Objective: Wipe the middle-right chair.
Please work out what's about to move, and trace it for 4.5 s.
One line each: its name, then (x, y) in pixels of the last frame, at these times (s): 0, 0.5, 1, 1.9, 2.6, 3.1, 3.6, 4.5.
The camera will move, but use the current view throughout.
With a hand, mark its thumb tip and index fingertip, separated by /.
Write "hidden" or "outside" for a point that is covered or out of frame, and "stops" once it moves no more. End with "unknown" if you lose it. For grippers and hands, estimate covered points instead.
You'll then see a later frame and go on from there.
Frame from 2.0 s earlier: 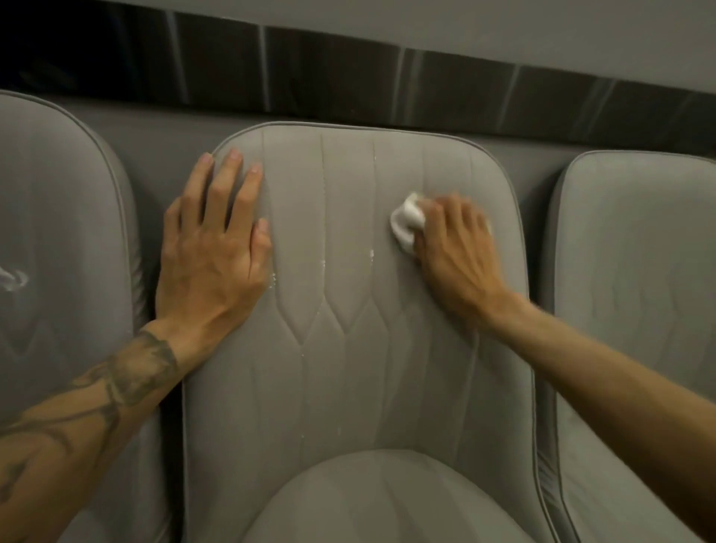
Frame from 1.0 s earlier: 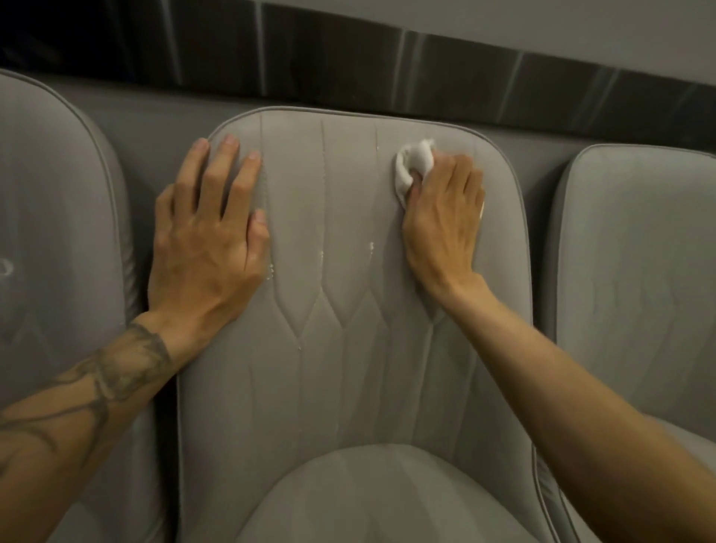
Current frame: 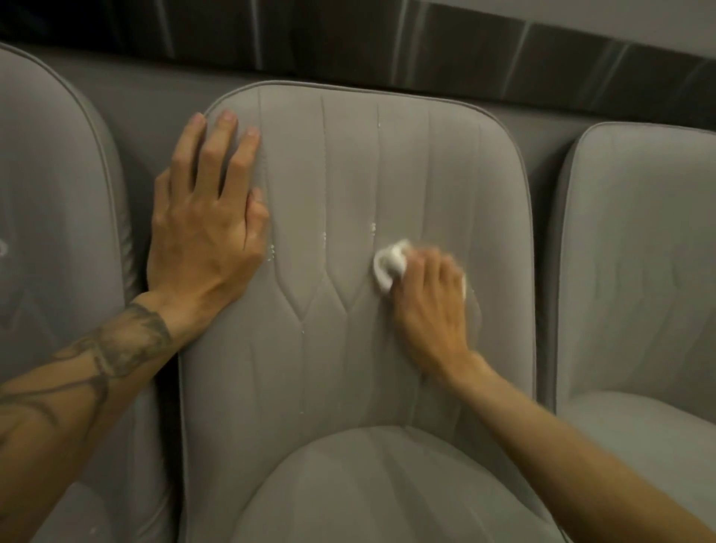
white cleaning wipe: (393, 263) (382, 341) (383, 321) (400, 248) (362, 276) (374, 191) (360, 250) (372, 197)
left hand: (248, 192)/(239, 127) (248, 193)/(239, 128) (245, 192)/(240, 127) (223, 294)/(207, 231) (224, 312)/(209, 252) stops
right hand: (401, 276)/(407, 253) (394, 351)/(391, 325) (386, 328)/(397, 307) (404, 262)/(419, 244) (366, 279)/(377, 259) (378, 204)/(391, 180) (367, 261)/(374, 235) (374, 207)/(384, 188)

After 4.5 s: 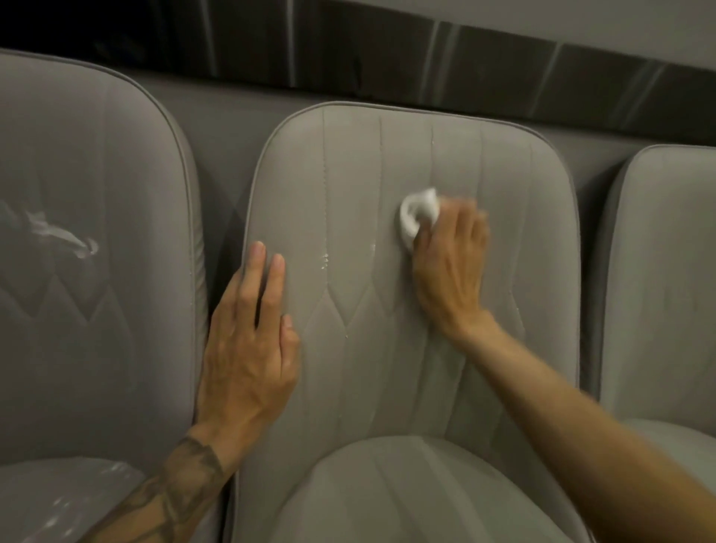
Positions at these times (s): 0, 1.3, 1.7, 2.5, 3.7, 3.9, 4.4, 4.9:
white cleaning wipe: (421, 212) (367, 243) (372, 239) (365, 247) (327, 144) (313, 263) (324, 285) (332, 198)
right hand: (423, 221)/(433, 203) (375, 251)/(379, 229) (378, 246)/(384, 226) (374, 259)/(379, 238) (339, 152)/(347, 147) (321, 274)/(321, 250) (333, 289)/(333, 264) (341, 208)/(345, 187)

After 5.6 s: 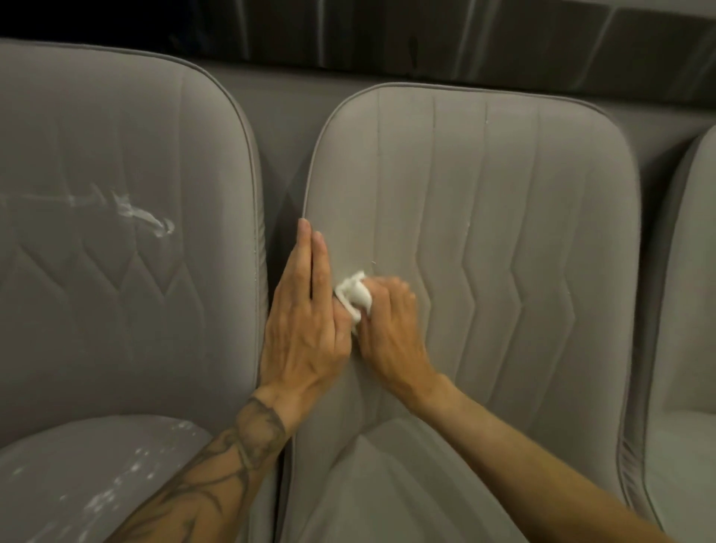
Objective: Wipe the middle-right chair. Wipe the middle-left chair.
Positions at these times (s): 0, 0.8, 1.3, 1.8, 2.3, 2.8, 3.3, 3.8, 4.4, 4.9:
white cleaning wipe: (354, 296) (398, 303) (379, 426) (350, 465) (324, 500) outside outside outside outside (172, 520)
left hand: (330, 294)/(308, 234) (316, 383)/(311, 324) (314, 510)/(314, 441) outside outside outside outside outside outside outside
right hand: (353, 302)/(355, 282) (403, 313)/(408, 298) (385, 417)/(390, 415) (358, 460)/(363, 452) (335, 496)/(343, 494) outside outside outside outside (158, 532)/(207, 494)

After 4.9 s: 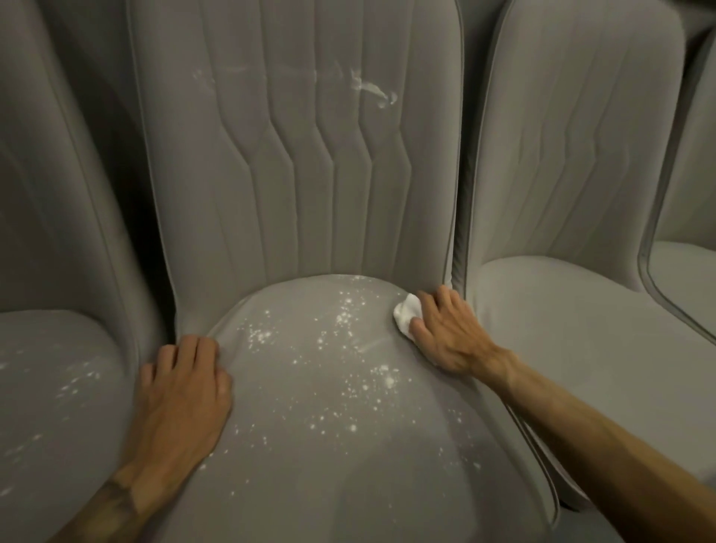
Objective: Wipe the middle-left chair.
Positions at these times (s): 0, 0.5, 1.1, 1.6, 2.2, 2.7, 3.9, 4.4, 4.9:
white cleaning wipe: (408, 315) (401, 332) (404, 329) (407, 338) (400, 361) (409, 347) (434, 420) (412, 418) (395, 331)
right hand: (414, 315)/(419, 301) (400, 330)/(409, 328) (408, 318)/(412, 311) (398, 331)/(405, 330) (393, 340)/(400, 345) (405, 321)/(411, 326) (429, 420)/(435, 421) (405, 400)/(414, 408) (398, 307)/(406, 312)

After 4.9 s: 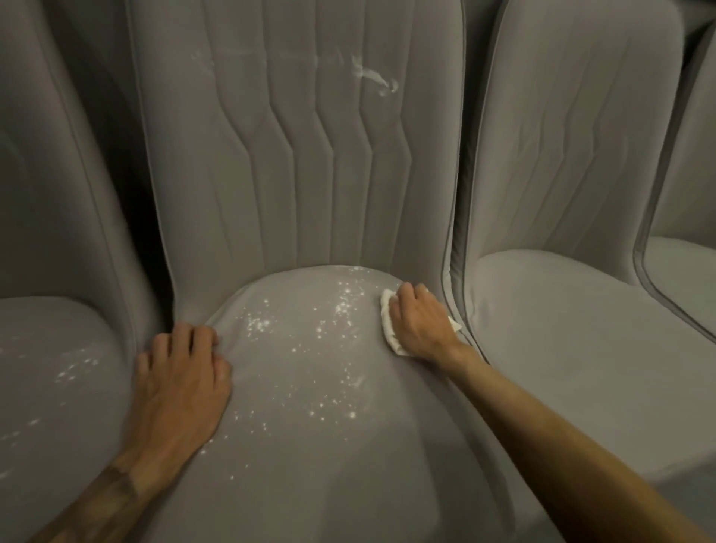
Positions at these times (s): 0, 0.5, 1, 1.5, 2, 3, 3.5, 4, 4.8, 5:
white cleaning wipe: (394, 321) (354, 293) (339, 290) (347, 290) (333, 303) (328, 357) (286, 302) (346, 308) (365, 364) (322, 423)
left hand: (215, 355)/(206, 352) (214, 356)/(210, 351) (214, 356)/(211, 351) (213, 354)/(211, 350) (212, 356)/(211, 350) (211, 355)/(208, 352) (211, 355)/(211, 351) (210, 355)/(209, 353) (206, 358)/(210, 355) (197, 380)/(203, 356)
right hand: (397, 297)/(405, 303) (355, 273)/(364, 278) (339, 270)/(348, 274) (346, 268)/(355, 272) (331, 286)/(340, 288) (322, 333)/(334, 335) (287, 283)/(299, 284) (343, 287)/(353, 292) (362, 337)/(374, 341) (315, 405)/(330, 406)

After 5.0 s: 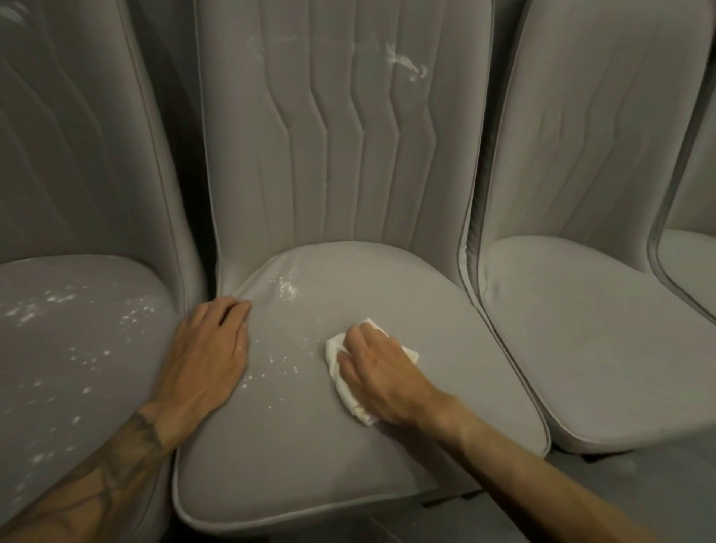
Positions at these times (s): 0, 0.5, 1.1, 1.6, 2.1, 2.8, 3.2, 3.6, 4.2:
white cleaning wipe: (346, 369) (374, 377) (336, 432) (322, 386) (325, 320) (293, 295) (297, 275) (301, 266) (249, 307)
left hand: (240, 328)/(242, 310) (238, 326)/(240, 313) (235, 329)/(239, 313) (234, 329)/(240, 312) (229, 329)/(230, 315) (230, 328)/(233, 314) (230, 328)/(233, 314) (229, 327)/(234, 314) (223, 324)/(229, 312)
right hand: (341, 353)/(352, 357) (367, 360)/(374, 358) (333, 426)/(344, 427) (318, 366)/(330, 372) (323, 297)/(333, 299) (290, 275)/(301, 277) (294, 256)/(304, 258) (297, 247)/(307, 250) (240, 291)/(253, 291)

